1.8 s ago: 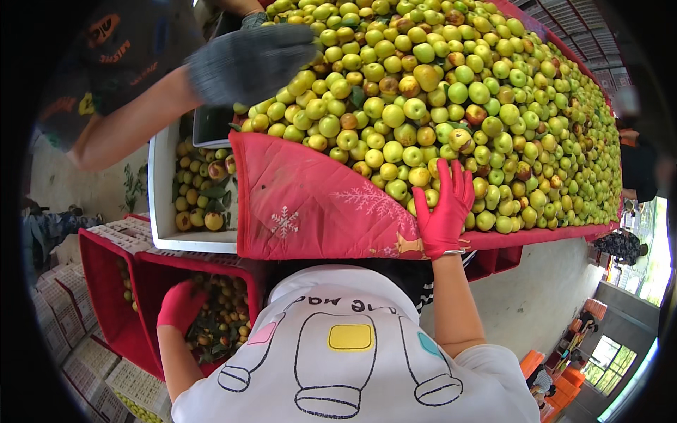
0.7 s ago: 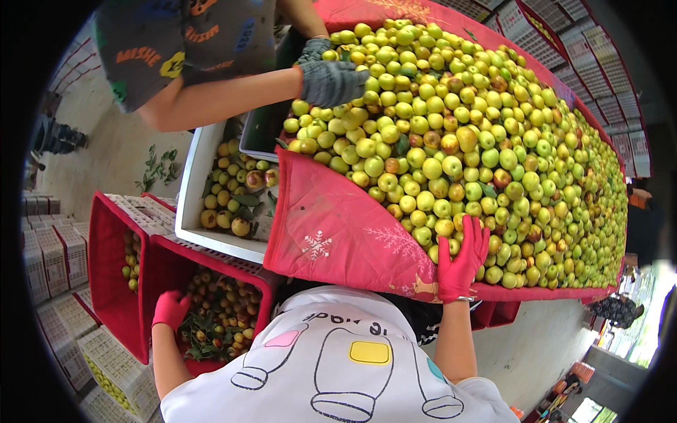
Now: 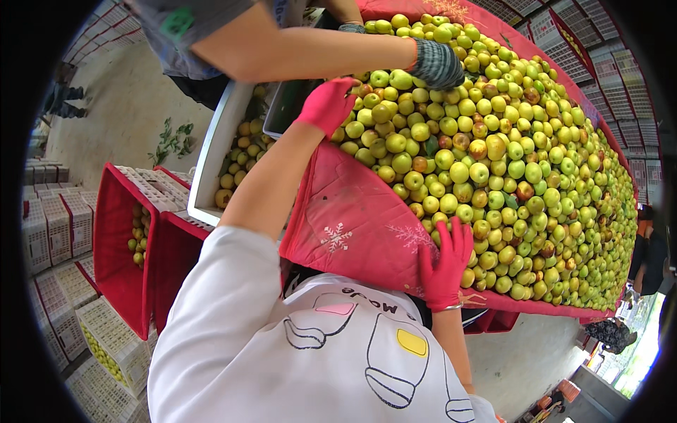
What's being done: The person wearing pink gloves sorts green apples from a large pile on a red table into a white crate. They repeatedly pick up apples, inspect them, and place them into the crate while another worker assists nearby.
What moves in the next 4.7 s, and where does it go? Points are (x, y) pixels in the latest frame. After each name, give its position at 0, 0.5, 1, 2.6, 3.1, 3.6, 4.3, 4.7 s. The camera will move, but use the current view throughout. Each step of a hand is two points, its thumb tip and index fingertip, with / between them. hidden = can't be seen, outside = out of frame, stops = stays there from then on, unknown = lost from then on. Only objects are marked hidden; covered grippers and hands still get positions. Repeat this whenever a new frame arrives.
left hand: (357, 100)/(356, 89) (378, 92)/(372, 87) (210, 251)/(207, 251) (144, 212)/(148, 206) (150, 205)/(146, 198) (345, 133)/(337, 118) (149, 230)/(145, 232) (364, 126)/(363, 112)
right hand: (426, 246)/(441, 222) (423, 248)/(435, 224) (389, 173)/(396, 142) (440, 221)/(447, 210) (425, 224)/(443, 210) stops

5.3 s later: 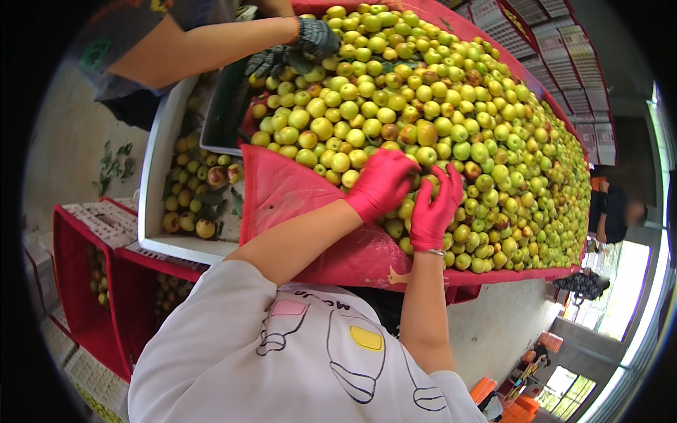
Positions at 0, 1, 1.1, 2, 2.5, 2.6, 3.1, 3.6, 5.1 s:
left hand: (407, 183)/(417, 172) (327, 86)/(325, 80) (324, 89)/(321, 75) (388, 74)/(379, 65) (406, 72)/(404, 66) (408, 66)/(408, 60) (451, 80)/(439, 90) (446, 175)/(449, 166) (455, 105)/(462, 92)
right hand: (427, 184)/(435, 170) (345, 184)/(336, 165) (345, 191)/(335, 169) (393, 235)/(410, 210) (390, 234)/(405, 209) (390, 233)/(405, 208) (393, 227)/(409, 202) stops

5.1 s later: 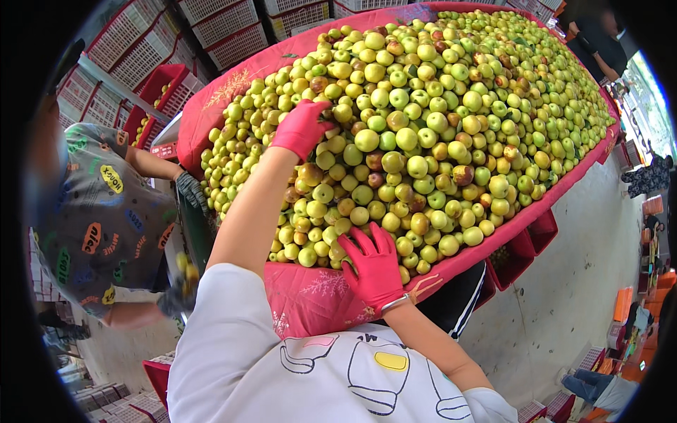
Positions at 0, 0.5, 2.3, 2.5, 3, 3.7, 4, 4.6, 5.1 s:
left hand: (326, 120)/(324, 103) (357, 103)/(360, 95) (238, 283)/(238, 275) (237, 233)/(234, 223) (272, 210)/(258, 198) (369, 223)/(357, 185) (267, 234)/(262, 225) (245, 211)/(232, 206) (243, 231)/(241, 225)
right hand: (347, 264)/(341, 238) (346, 266)/(340, 241) (326, 271)/(311, 244) (312, 278)/(294, 252) (315, 282)/(302, 259) (312, 270)/(306, 244) (316, 279)/(304, 261) stops

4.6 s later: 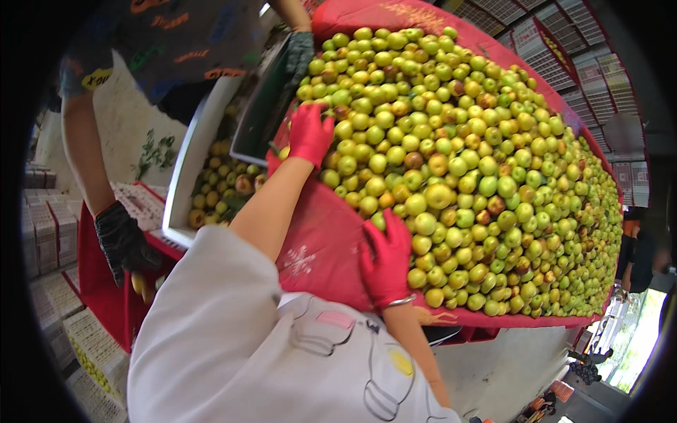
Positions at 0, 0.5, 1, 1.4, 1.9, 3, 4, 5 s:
large green apple: hidden hidden hidden hidden hidden (332, 172) (345, 162) hidden
left hand: (332, 119)/(323, 104) (321, 137)/(320, 129) (385, 97)/(383, 80) (334, 127)/(334, 120) (327, 190)/(315, 179) (222, 229)/(224, 216) (342, 178)/(355, 148) (375, 177)/(377, 168)
right hand: (363, 246)/(368, 224) (363, 244)/(367, 224) (412, 286)/(427, 262) (415, 281)/(435, 260) (411, 280)/(430, 259) (359, 221)/(358, 202) (397, 226)/(407, 209) (376, 228)/(384, 199)

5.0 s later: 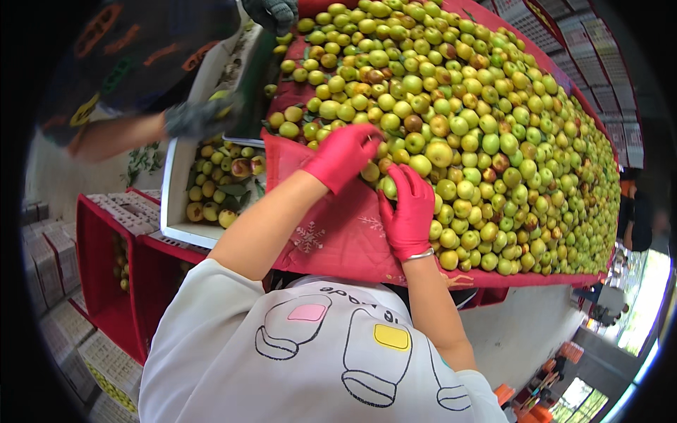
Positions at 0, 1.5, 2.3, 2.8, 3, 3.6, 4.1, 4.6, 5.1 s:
left hand: (377, 144)/(379, 135) (386, 90)/(379, 69) (233, 211)/(243, 203) (268, 154)/(269, 150) (337, 60)/(336, 47) (338, 51)/(337, 47) (313, 75)/(319, 65) (184, 257)/(182, 243) (259, 172)/(258, 163)
right hand: (384, 195)/(391, 164) (389, 186)/(401, 161) (393, 183)/(402, 160) (388, 197)/(396, 174) (386, 199)/(393, 175) (384, 208)/(390, 185) (385, 196)/(392, 174) (391, 188)/(396, 168) (391, 198)/(395, 175)

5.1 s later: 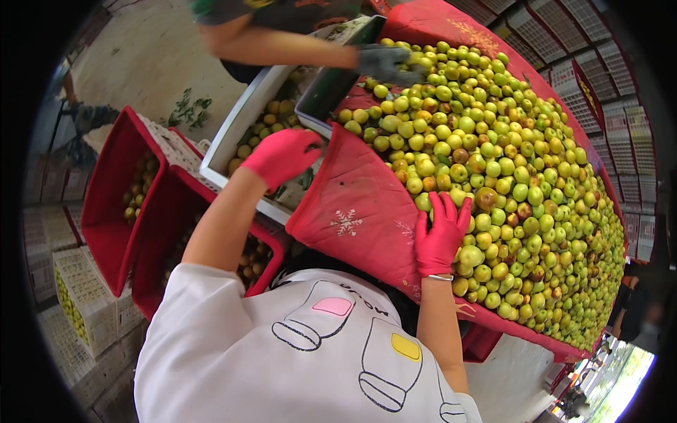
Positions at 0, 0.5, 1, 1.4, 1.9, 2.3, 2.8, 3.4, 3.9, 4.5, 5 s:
left hand: (317, 152)/(317, 145) (379, 146)/(387, 112) (423, 127)/(435, 119) (421, 112)/(417, 109) (217, 178)/(207, 185) (230, 171)/(222, 173) (420, 135)/(425, 114) (428, 131)/(434, 117) (459, 95)/(460, 95) (430, 74)/(424, 67) (453, 110)/(465, 102)
right hand: (424, 215)/(433, 196) (406, 212)/(415, 189) (437, 210)/(450, 186) (431, 214)/(443, 188) (434, 212)/(446, 187) (427, 209)/(440, 183) (407, 206)/(422, 183) (407, 204)/(422, 183) (403, 209)/(417, 185) (397, 210)/(411, 186) (405, 206)/(417, 184)

